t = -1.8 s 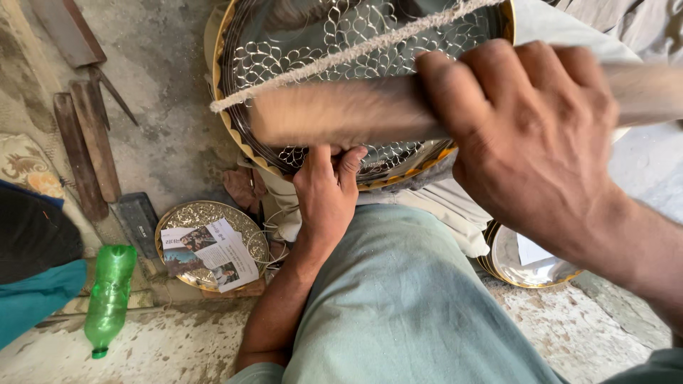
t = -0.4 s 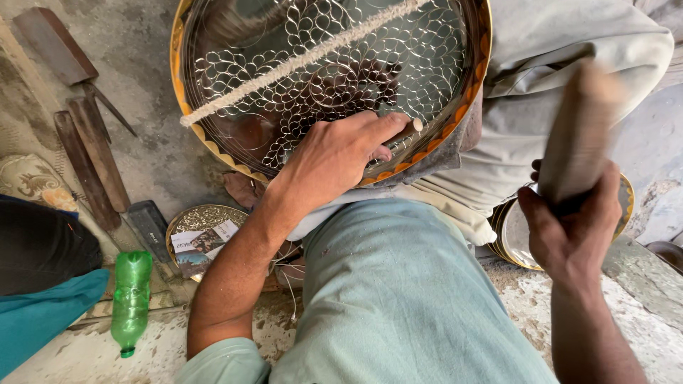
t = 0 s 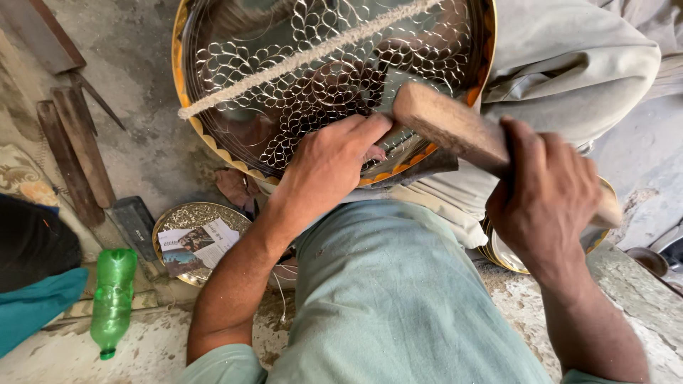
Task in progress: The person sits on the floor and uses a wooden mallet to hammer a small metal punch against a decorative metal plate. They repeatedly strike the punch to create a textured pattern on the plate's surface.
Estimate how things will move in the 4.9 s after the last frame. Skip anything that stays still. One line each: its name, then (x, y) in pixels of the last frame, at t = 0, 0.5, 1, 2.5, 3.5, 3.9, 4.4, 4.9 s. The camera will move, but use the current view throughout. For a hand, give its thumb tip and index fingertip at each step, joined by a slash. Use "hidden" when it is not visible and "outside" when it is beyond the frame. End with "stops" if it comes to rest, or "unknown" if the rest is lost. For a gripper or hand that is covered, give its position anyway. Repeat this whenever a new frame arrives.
wooden mallet bar: (502, 153) (510, 131) (445, 125) (562, 161) (488, 111) (365, 122) (490, 98) (543, 172)
small metal punch: (386, 133) (348, 130) hidden (389, 124) (331, 136) (343, 129) (357, 121) (372, 112)
left hand: (371, 141)/(388, 124) (360, 139)/(345, 123) (337, 157)/(320, 155) (375, 140)/(390, 109) (349, 139)/(332, 136) (345, 155)/(334, 161) (360, 142)/(342, 141) (378, 128)/(374, 102)
right hand: (516, 163)/(524, 120) (509, 125)/(502, 93) (467, 115)/(434, 67) (555, 172)/(584, 126) (470, 85)/(443, 52) (418, 98)/(364, 45) (468, 86)/(448, 45) (556, 187)/(571, 138)

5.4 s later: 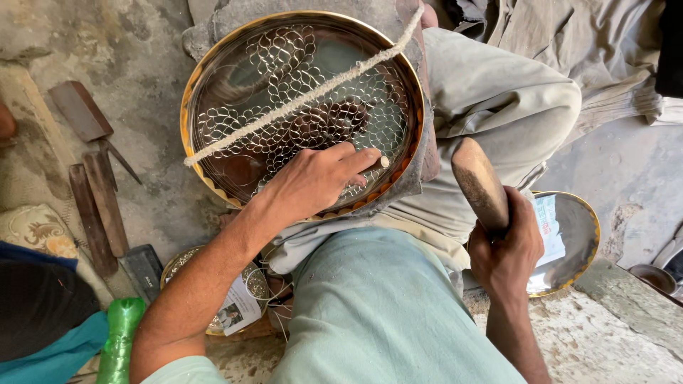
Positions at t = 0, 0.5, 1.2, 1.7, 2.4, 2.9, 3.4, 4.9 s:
wooden mallet bar: (490, 205) (450, 168) (338, 165) (311, 203) (377, 156) (454, 130) (339, 155) (411, 341)
small metal punch: (379, 164) (359, 156) hidden hidden hidden (306, 162) hidden hidden
left hand: (365, 180)/(377, 154) (348, 167)/(356, 152) (317, 178)/(307, 178) (330, 188)/(324, 187) (329, 174)/(318, 172) (322, 170)/(308, 159) (317, 181)/(306, 176) (198, 166)/(185, 149)
right hand: (480, 222)/(508, 190) (458, 179)/(455, 140) (370, 147)/(350, 129) (335, 172)/(311, 150) (390, 127)/(376, 106) (504, 151)/(474, 111) (374, 133)/(349, 114) (394, 155)/(405, 148)

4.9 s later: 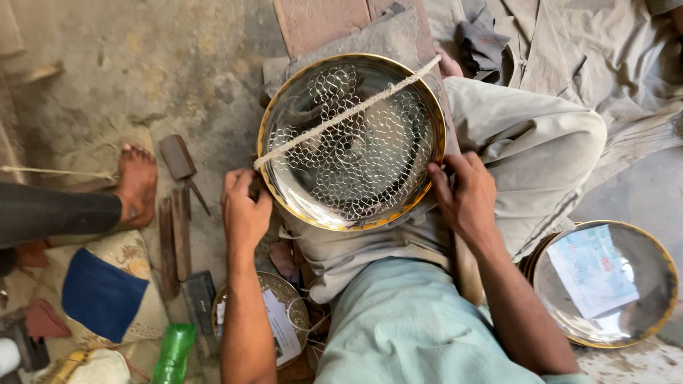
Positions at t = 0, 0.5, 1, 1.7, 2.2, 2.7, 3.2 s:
small metal punch: hidden (232, 162) (255, 178) (253, 182) (258, 174) (252, 186) (334, 175)
gold-rimmed steel plate with scale pattern: (351, 142) (361, 136) (358, 139) (362, 135) (369, 119) stops
off-white rope: (350, 112) (345, 118) (366, 106) (363, 120) (358, 106) stops
left hand: (265, 179)/(257, 165) (253, 167)/(246, 170) (268, 186)/(258, 183) (267, 186)/(258, 189) (274, 179)/(266, 176) (272, 186)/(262, 178) (361, 183)/(348, 174)
right hand: (433, 167)/(443, 161) (406, 170)/(460, 114) (454, 140)/(462, 130) (446, 96)/(447, 115) (426, 60)/(442, 64) (500, 88)/(492, 76) (411, 233)/(426, 227)

